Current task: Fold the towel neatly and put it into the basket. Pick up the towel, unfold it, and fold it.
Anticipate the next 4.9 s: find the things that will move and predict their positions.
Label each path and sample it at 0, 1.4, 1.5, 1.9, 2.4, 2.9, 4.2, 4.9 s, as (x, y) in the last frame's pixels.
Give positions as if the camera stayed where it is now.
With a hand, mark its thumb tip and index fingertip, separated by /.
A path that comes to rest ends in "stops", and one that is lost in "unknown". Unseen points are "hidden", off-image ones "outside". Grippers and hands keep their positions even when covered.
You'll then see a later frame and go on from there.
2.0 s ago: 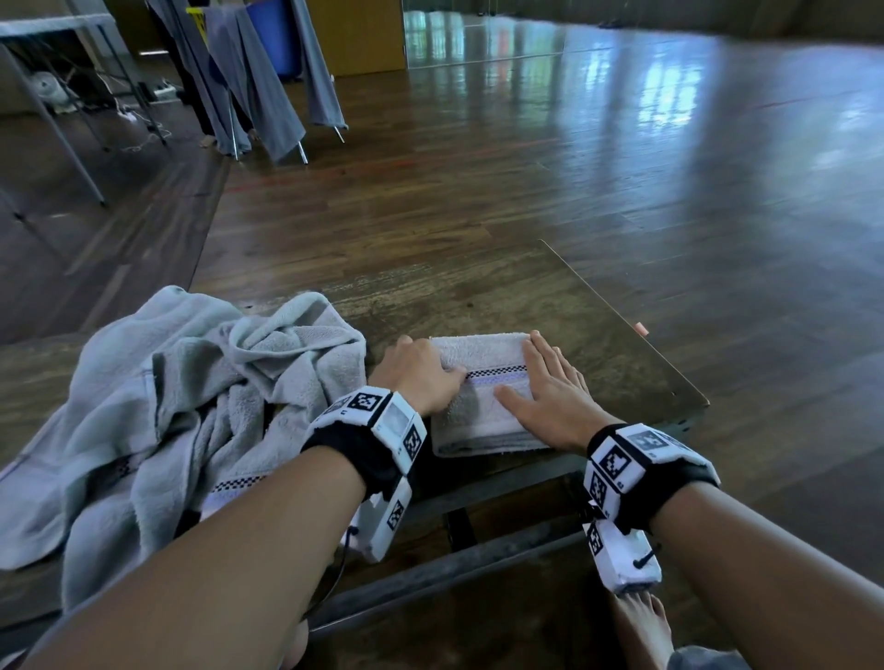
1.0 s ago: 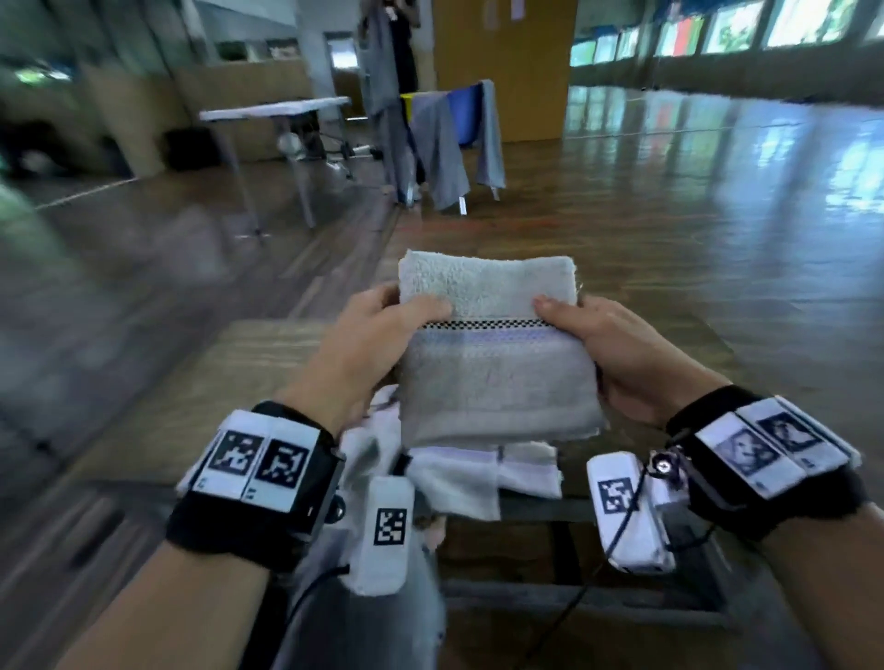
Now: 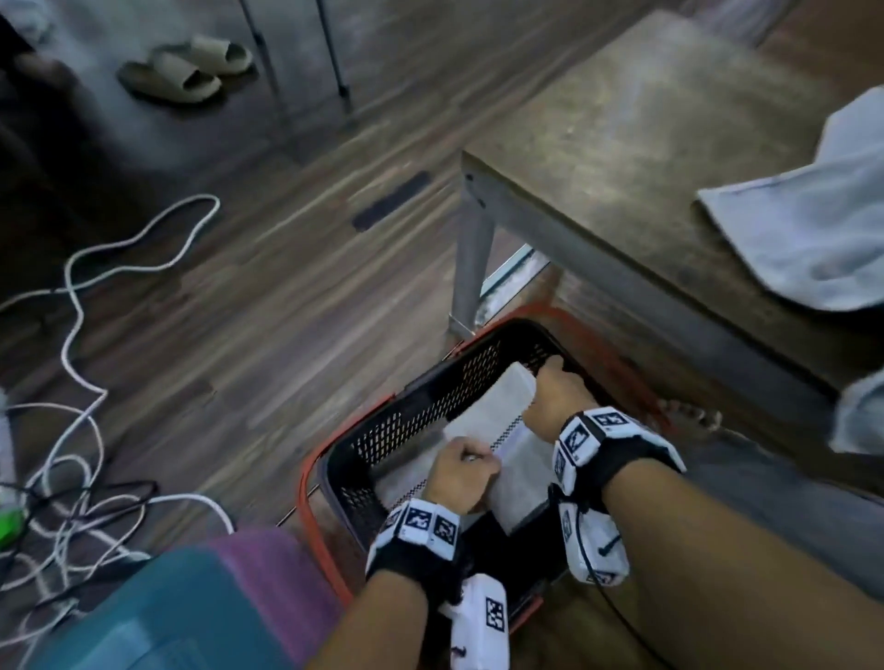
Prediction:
white towel with checkered stripe: (503, 439) (576, 474) (576, 474) hidden hidden hidden hidden hidden
left hand: (493, 464)/(486, 454) (548, 360)/(570, 360) (655, 305)/(683, 301) unknown
right hand: (532, 409)/(557, 366) (633, 293)/(614, 308) outside/(842, 191) unknown

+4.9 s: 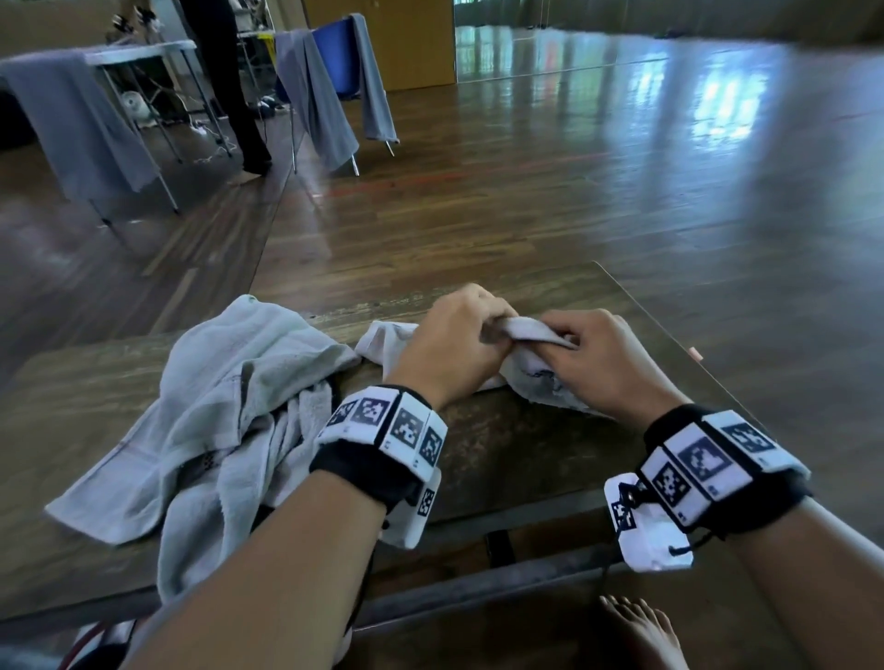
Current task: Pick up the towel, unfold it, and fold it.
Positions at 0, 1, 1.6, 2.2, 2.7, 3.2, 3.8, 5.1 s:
white towel with checkered stripe: (522, 362) (501, 392) (508, 344) (463, 422) (443, 411) (483, 439) (453, 217) (485, 326)
left hand: (514, 327)/(523, 321) (493, 346)/(495, 361) (406, 316)/(389, 346) (398, 393)/(386, 408) (398, 374)/(385, 389) (457, 413)/(460, 409) (355, 205)/(350, 193) (381, 339)/(368, 355)
right hand: (528, 341)/(538, 360) (514, 357)/(528, 357) (613, 258)/(606, 267) (497, 362)/(498, 377) (449, 368)/(451, 379) (490, 402)/(495, 409) (554, 172)/(554, 176) (618, 311)/(613, 316)

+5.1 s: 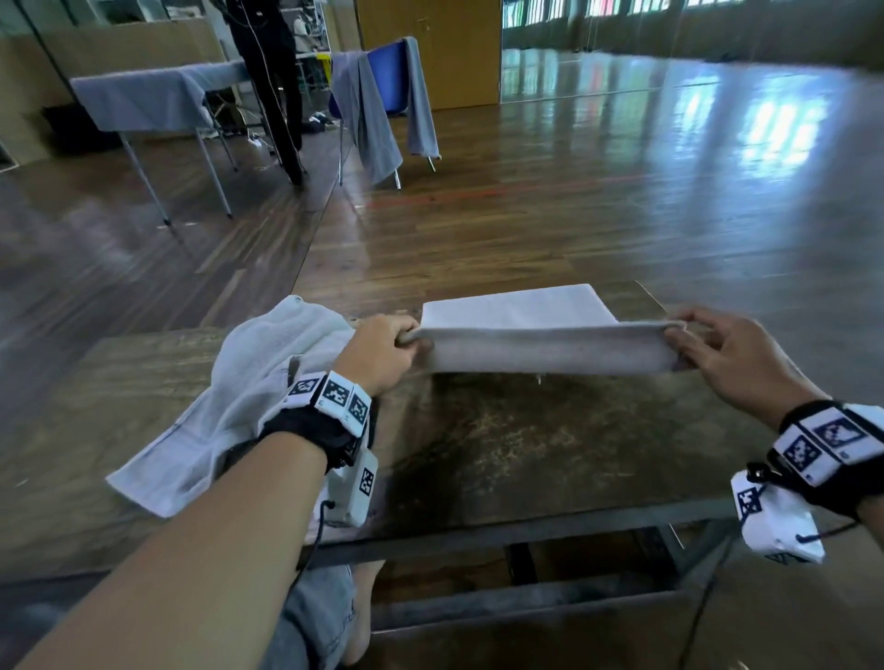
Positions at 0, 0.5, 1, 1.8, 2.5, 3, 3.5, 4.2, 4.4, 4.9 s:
white towel with checkered stripe: (528, 336) (540, 392) (531, 424) (532, 444) (527, 424) (524, 428) (531, 425) stops
left hand: (425, 341)/(412, 357) (443, 373)/(424, 382) (434, 423)/(423, 430) (427, 369)/(414, 381) (423, 342)/(412, 364) (432, 359)/(426, 369) (441, 355)/(432, 363) (446, 351)/(445, 355) (442, 345)/(440, 346) (437, 344)/(432, 340)
right hand: (666, 329)/(660, 333) (654, 373)/(659, 387) (652, 402)/(652, 419) (621, 360)/(627, 375) (621, 335)/(618, 344) (596, 357)/(604, 365) (616, 345)/(617, 350) (628, 353)/(629, 368) (631, 354)/(629, 357) (632, 353)/(627, 353)

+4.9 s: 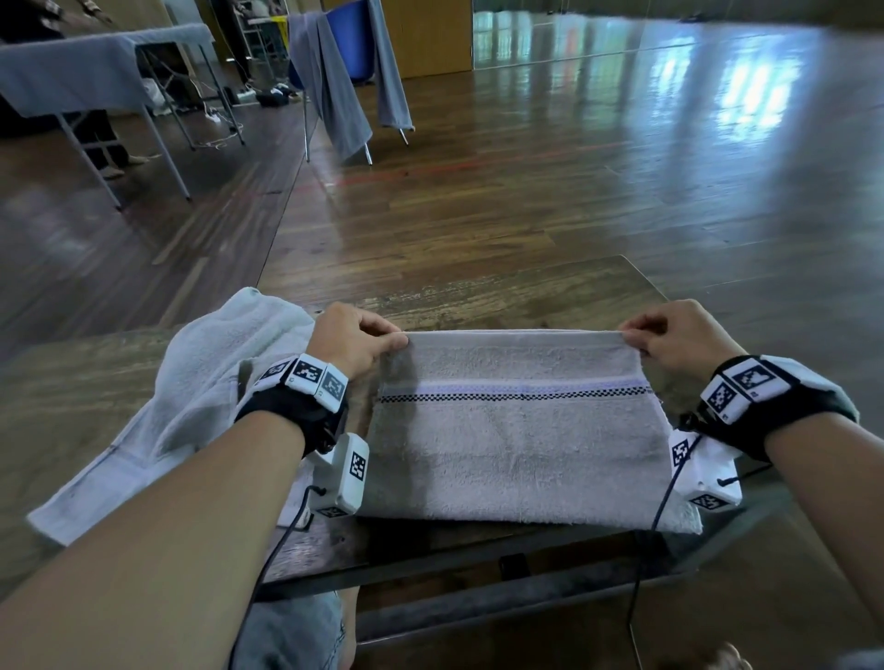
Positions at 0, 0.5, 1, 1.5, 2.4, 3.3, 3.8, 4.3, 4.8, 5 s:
white towel with checkered stripe: (519, 428) (518, 433) (519, 191) (497, 336) (508, 385) (516, 433) (528, 277) (520, 359) stops
left hand: (407, 339)/(402, 334) (397, 352)/(396, 359) (358, 161)/(353, 158) (386, 401)/(383, 397) (396, 348)/(392, 357) (390, 407)/(390, 399) (377, 287)/(388, 269) (398, 385)/(369, 398) (390, 372)/(374, 382) (395, 385)/(380, 389)
right hand: (623, 337)/(618, 339) (624, 350)/(620, 354) (705, 141)/(711, 128) (630, 378)/(629, 381) (605, 325)/(599, 332) (606, 377)/(622, 377) (684, 264)/(680, 256) (642, 368)/(667, 392) (658, 348)/(686, 380) (664, 365)/(678, 374)

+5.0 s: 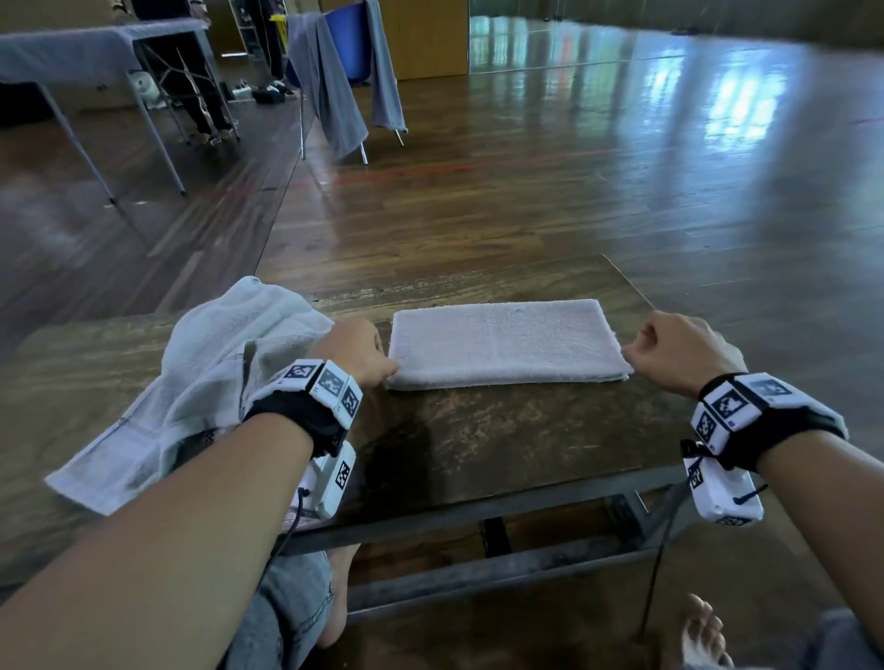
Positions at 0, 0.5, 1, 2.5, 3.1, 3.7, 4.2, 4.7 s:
white towel with checkered stripe: (506, 344) (508, 376) (501, 389) (497, 394) (509, 384) (514, 363) (524, 331) (517, 417)
left hand: (389, 366)/(375, 369) (457, 380)/(427, 403) (506, 413)/(475, 379) (462, 444)/(429, 350) (442, 400)/(438, 364) (454, 421)/(479, 410) (476, 308)/(469, 324) (457, 380)/(445, 397)
right hand: (632, 350)/(643, 358) (563, 373)/(589, 398) (502, 402)/(502, 359) (518, 395)/(550, 339) (498, 379)/(510, 362) (572, 392)/(539, 362) (561, 412)/(548, 362) (558, 398)/(556, 404)

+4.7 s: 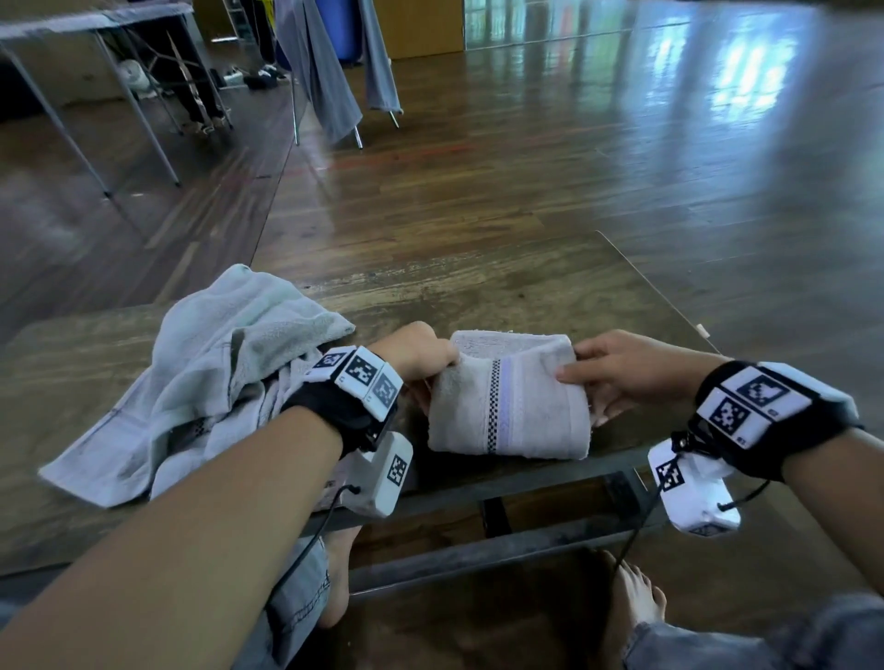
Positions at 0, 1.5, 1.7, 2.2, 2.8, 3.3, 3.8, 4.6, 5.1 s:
white towel with checkered stripe: (510, 397) (503, 388) (503, 388) (506, 384) (508, 369) (507, 367) (510, 368) (516, 374) (516, 374)
left hand: (449, 361)/(437, 379) (475, 347)/(454, 339) (466, 348)/(459, 341) (477, 341)/(466, 328) (547, 423)/(547, 357) (568, 374)/(573, 375) (576, 381)/(591, 369) (514, 376)/(495, 333) (510, 362)/(489, 328)
right hand: (551, 376)/(550, 382) (545, 357)/(573, 363) (547, 356)/(568, 365) (551, 359)/(570, 367) (561, 394)/(564, 371) (566, 409)/(567, 387) (596, 381)/(583, 396) (507, 368)/(506, 347) (523, 364)/(543, 328)

